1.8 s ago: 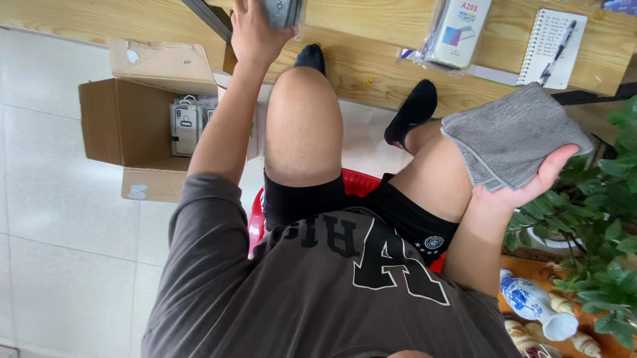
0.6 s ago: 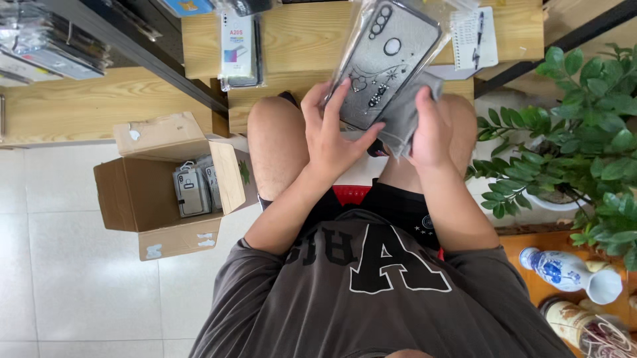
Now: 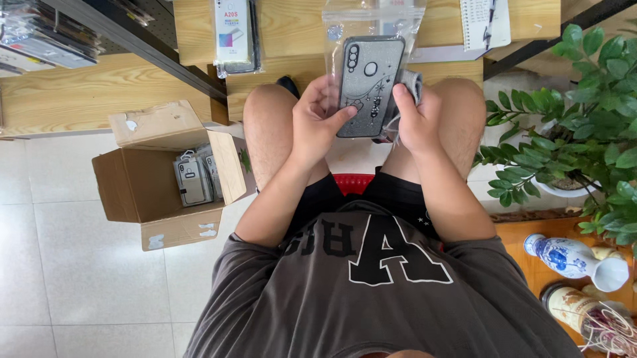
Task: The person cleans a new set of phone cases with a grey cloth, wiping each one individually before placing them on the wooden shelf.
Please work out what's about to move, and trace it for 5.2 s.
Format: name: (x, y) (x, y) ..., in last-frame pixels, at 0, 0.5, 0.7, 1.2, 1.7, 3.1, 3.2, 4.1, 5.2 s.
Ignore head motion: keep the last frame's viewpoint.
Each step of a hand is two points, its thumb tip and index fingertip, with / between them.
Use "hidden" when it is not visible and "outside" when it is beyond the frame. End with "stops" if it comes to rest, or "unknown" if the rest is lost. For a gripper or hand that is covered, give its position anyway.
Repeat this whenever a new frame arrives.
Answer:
decorated phone case in clear plastic bag: (369, 84) (364, 64) (372, 44) (328, 62) (333, 82) (364, 77) (371, 83) (342, 66) (344, 92)
grey cloth: (406, 97) (398, 101) (393, 102) (405, 80) (357, 75) (438, 77) (399, 77) (369, 113) (394, 68)
left hand: (356, 114)/(336, 82) (346, 103)/(338, 88) (344, 81)/(332, 68) (313, 71)/(312, 46) (315, 86)/(361, 62) (329, 83)/(347, 39) (326, 86)/(359, 47) (331, 91)/(328, 37) (369, 116)/(380, 90)
right hand: (399, 87)/(400, 109) (424, 91)/(420, 102) (425, 83)/(414, 81) (444, 76)/(429, 64) (330, 121)/(322, 72) (461, 96)/(471, 62) (401, 94)/(401, 47) (371, 131)/(367, 101) (364, 104)/(356, 68)

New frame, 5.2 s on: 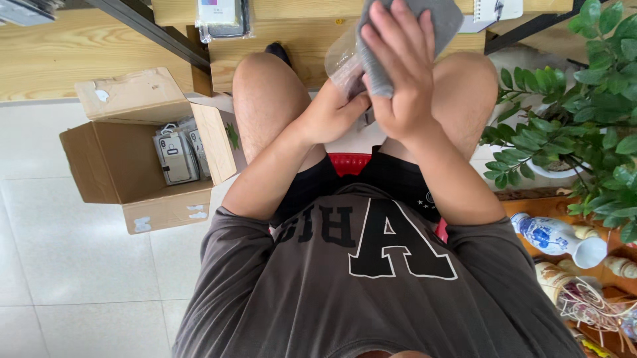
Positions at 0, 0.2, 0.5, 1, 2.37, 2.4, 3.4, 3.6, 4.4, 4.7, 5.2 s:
decorated phone case in clear plastic bag: (348, 62) (375, 61) (364, 44) (352, 71) (335, 43) (341, 45) (340, 64) (354, 51) (346, 52) (330, 52) (389, 52)
grey cloth: (410, 35) (421, 41) (430, 56) (400, 49) (391, 99) (390, 100) (427, 97) (364, 99) (353, 65) (343, 110) (451, 69)
left hand: (374, 90)/(389, 60) (376, 81)/(378, 25) (363, 72)/(370, 21) (371, 101)/(388, 86) (294, 14)/(304, 1) (300, 14)/outside (299, 38)/(324, 38) (303, 33)/(359, 41) (292, 35)/(359, 23) (309, 44)/(340, 3) (362, 77)/(369, 26)
right hand: (373, 77)/(366, 34) (426, 37)/(415, 41) (456, 67)/(441, 89) (373, 83)/(363, 43) (388, 87)/(393, 63) (389, 87)/(396, 63) (435, 144)/(441, 112) (336, 165)/(319, 122) (323, 121)/(304, 88) (338, 156)/(323, 131) (485, 86)/(473, 46)

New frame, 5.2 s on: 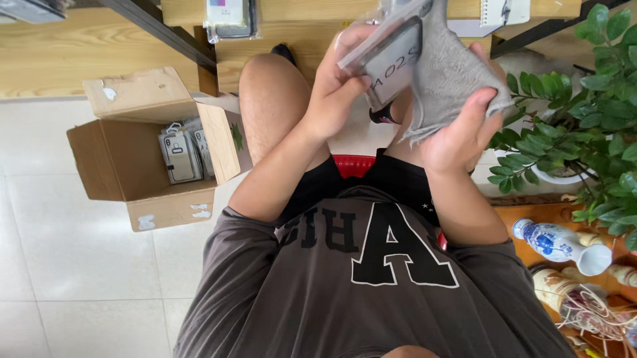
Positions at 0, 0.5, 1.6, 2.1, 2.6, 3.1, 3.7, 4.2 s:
decorated phone case in clear plastic bag: (392, 62) (363, 82) (381, 76) (377, 27) (325, 36) (419, 25) (320, 66) (361, 92)
grey cloth: (453, 80) (414, 47) (436, 69) (373, 61) (376, 111) (383, 74) (379, 88) (388, 43)
left hand: (365, 85)/(372, 37) (367, 109)/(370, 96) (366, 76)/(366, 32) (299, 58)/(349, 16) (288, 25)/(279, 5) (384, 96)/(370, 108) (292, 52)/(294, 5) (338, 59)/(361, 29)
right hand: (486, 97)/(475, 58) (374, 95)/(361, 48) (429, 101)/(437, 45) (334, 105)/(320, 70) (386, 115)/(369, 96) (376, 109)/(360, 63) (376, 92)/(375, 60) (377, 69)/(362, 27)

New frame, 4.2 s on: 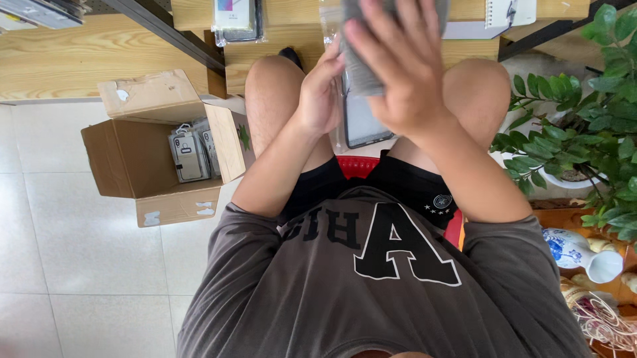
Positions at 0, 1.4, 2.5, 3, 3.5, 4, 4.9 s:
decorated phone case in clear plastic bag: (364, 89) (330, 46) (384, 27) (331, 51) (359, 65) (365, 97) (353, 98)
grey cloth: (390, 40) (382, 115) (384, 110) (369, 107) (475, 74) (406, 48) (387, 59)
left hand: (342, 56)/(364, 27) (276, 30)/(279, 3) (358, 59)/(317, 1) (297, 69)/(329, 2) (330, 89)/(374, 17) (334, 90)/(380, 90) (321, 92)/(375, 71)
right hand: (379, 66)/(364, 24) (394, 86)/(391, 71) (397, 94)/(401, 78) (373, 128)/(374, 105) (505, 99)/(510, 69) (351, 120)/(352, 48) (343, 115)/(335, 67)

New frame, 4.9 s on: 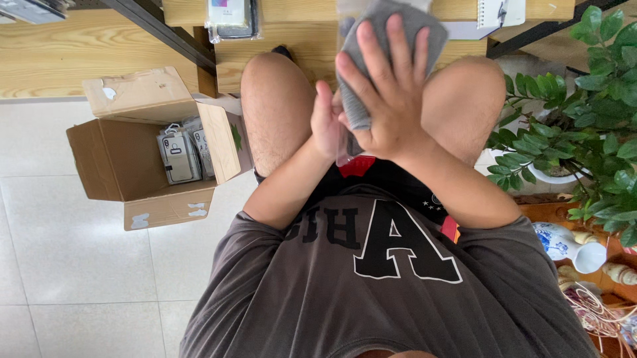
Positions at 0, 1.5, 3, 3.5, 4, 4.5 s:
decorated phone case in clear plastic bag: (353, 94) (357, 95) (341, 16) outside (375, 32) (380, 57)
grey cloth: (390, 55) (398, 152) (422, 58) (413, 63) (430, 59) (453, 39)
left hand: (321, 89)/(374, 68) (342, 97)/(347, 37) outside (346, 47)/(339, 21) (335, 9)/(326, 7) (350, 23)/(347, 16)
right hand: (346, 112)/(338, 64) (413, 128)/(413, 135) (464, 32)/(445, 20) (452, 35)/(428, 30) (457, 37)/(441, 32) (471, 36)/(453, 19)

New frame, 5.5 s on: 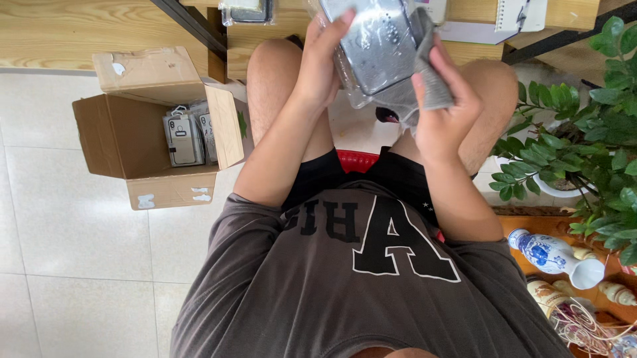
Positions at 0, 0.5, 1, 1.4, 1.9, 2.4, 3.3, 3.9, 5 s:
decorated phone case in clear plastic bag: (376, 38) (354, 8) (351, 8) (358, 34) (366, 53) (360, 36) (342, 48) (358, 46) (390, 57)
grey cloth: (423, 80) (405, 82) (393, 85) (425, 86) (388, 33) (363, 80) (356, 109) (414, 53) (458, 50)
left hand: (351, 20)/(358, 3) (360, 35)/(354, 21) (361, 30)/(355, 32) (348, 25)/(343, 26) (362, 56)/(393, 7) (335, 35)/outside (329, 15)/(336, 9) (388, 77)/(387, 85) (375, 52)/(373, 27)
right hand: (413, 79)/(435, 55) (408, 77)/(424, 44) (402, 84)/(413, 57) (455, 87)/(445, 86) (370, 61)/(373, 20) (357, 102)/(356, 73) (353, 130)/(343, 111) (385, 91)/(376, 64) (500, 37)/(498, 31)

